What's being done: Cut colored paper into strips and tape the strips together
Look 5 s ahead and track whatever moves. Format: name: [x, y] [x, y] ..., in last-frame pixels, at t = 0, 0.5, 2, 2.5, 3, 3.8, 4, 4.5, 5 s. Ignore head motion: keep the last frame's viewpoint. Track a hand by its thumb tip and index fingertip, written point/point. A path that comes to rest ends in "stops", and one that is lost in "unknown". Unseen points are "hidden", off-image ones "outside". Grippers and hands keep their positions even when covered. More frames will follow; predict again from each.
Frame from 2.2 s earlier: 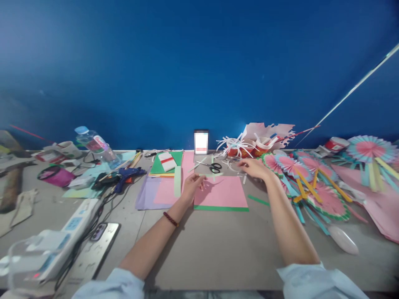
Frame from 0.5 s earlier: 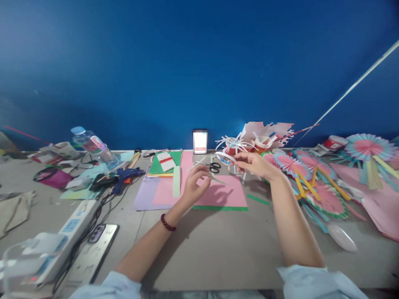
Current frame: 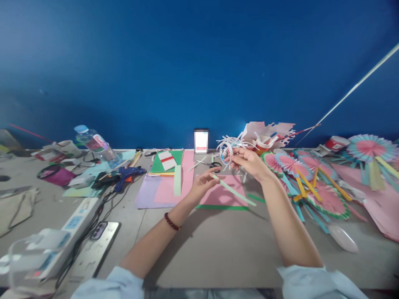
white tape roll: [226, 153] [224, 153] [224, 155] [218, 163] [222, 164] [215, 163] [218, 162] [225, 163] [223, 160]
narrow pale green paper strip: [232, 190] [232, 183] [204, 176] [220, 190] [221, 194] [191, 192] [205, 203] [224, 214] [225, 226]
left hand: [221, 180]/[219, 184] [216, 174]/[214, 176] [194, 166]/[194, 167] [207, 178]/[208, 182] [209, 180]/[209, 182] [204, 172]/[202, 176] [213, 185]/[211, 187] [221, 200]/[220, 200] [216, 192]/[216, 192]
right hand: [230, 156]/[228, 156] [226, 157]/[225, 158] [224, 160]/[223, 159] [221, 164]/[216, 158] [226, 163]/[222, 156] [223, 178]/[218, 169] [227, 173]/[219, 167] [232, 168]/[223, 153] [224, 172]/[222, 152]

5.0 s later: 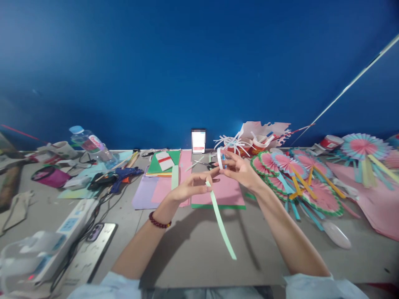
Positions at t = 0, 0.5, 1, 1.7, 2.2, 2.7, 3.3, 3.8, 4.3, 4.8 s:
white tape roll: [220, 159] [215, 158] [212, 158] [213, 159] [213, 160] [217, 168] [226, 169] [239, 176] [227, 190] [227, 190]
narrow pale green paper strip: [221, 224] [223, 194] [219, 185] [221, 187] [224, 189] [217, 180] [208, 175] [204, 168] [207, 170] [208, 170]
left hand: [213, 190]/[212, 191] [210, 173]/[209, 177] [208, 176]/[213, 178] [212, 177]/[215, 178] [212, 175]/[214, 177] [212, 174]/[213, 178] [203, 167]/[200, 164] [198, 162]/[196, 163] [205, 165]/[205, 168] [207, 168]/[209, 170]
right hand: [221, 171]/[218, 152] [221, 166]/[219, 156] [218, 168]/[217, 159] [216, 169]/[214, 161] [216, 169]/[213, 161] [216, 169]/[215, 167] [226, 159]/[227, 157] [237, 157]/[237, 162] [211, 175]/[213, 178] [210, 174]/[213, 177]

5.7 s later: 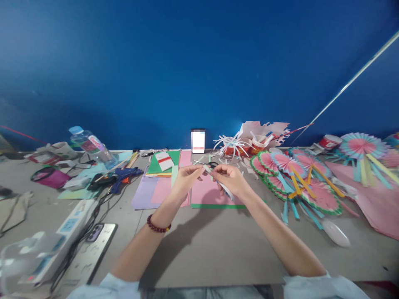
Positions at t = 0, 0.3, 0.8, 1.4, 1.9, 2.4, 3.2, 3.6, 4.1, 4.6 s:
white tape roll: [226, 189] [226, 189] [226, 189] [225, 189] [223, 189] [222, 190] [220, 189] [219, 188] [216, 191] [217, 191]

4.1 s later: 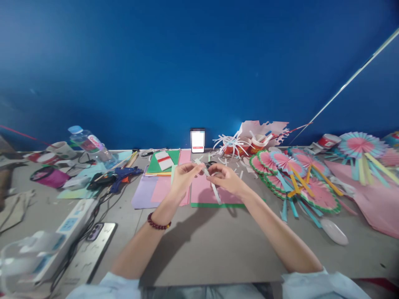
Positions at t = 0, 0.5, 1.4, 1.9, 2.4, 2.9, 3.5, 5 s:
white tape roll: [215, 190] [216, 190] [212, 188] [209, 182] [213, 181] [213, 181] [213, 180] [211, 178]
narrow pale green paper strip: [205, 170] [205, 170] [204, 169] [202, 167] [200, 165] [199, 164] [199, 164] [196, 164]
left hand: [205, 165]/[203, 174] [205, 166]/[202, 172] [207, 167]/[205, 171] [203, 163]/[200, 167] [201, 163]/[197, 168] [198, 159]/[197, 165] [205, 164]/[202, 169] [202, 162]/[202, 169]

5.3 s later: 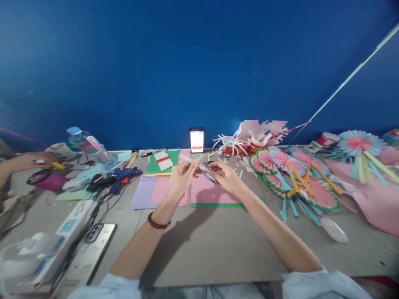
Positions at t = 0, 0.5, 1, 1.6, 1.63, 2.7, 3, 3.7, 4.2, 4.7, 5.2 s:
narrow pale green paper strip: [195, 163] [196, 163] [197, 164] [197, 163] [197, 163] [193, 160] stops
left hand: [200, 160]/[202, 167] [201, 160]/[203, 167] [207, 167]/[206, 169] [205, 165]/[205, 168] [205, 164]/[205, 168] [206, 166]/[206, 169] [205, 165]/[208, 167] [208, 167]/[209, 169] [206, 165]/[206, 167] [207, 165]/[205, 167] [207, 168]/[207, 167]

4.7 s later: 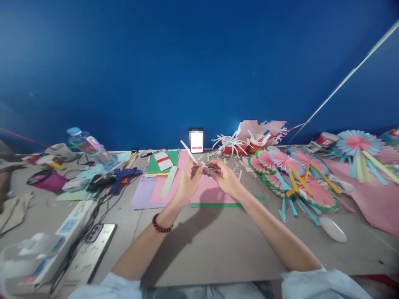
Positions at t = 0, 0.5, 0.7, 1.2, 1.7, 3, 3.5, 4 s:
white tape roll: [209, 173] [211, 173] [210, 174] [212, 175] [212, 176] [214, 175] [216, 175] [219, 172]
narrow pale green paper strip: [191, 155] [192, 158] [192, 158] [198, 161] [196, 160] [196, 159] [192, 162] [199, 164]
left hand: [206, 165]/[204, 167] [207, 168]/[206, 167] [205, 167]/[204, 167] [209, 170]/[207, 169] [207, 170]/[207, 169] [211, 171]/[210, 173] [212, 172]/[212, 172] [212, 172]/[214, 169]
right hand: [210, 171]/[207, 166] [209, 171]/[208, 167] [208, 172]/[207, 167] [210, 173]/[208, 166] [210, 172]/[208, 166] [213, 173]/[211, 165] [214, 173]/[215, 165] [223, 161]/[225, 156]

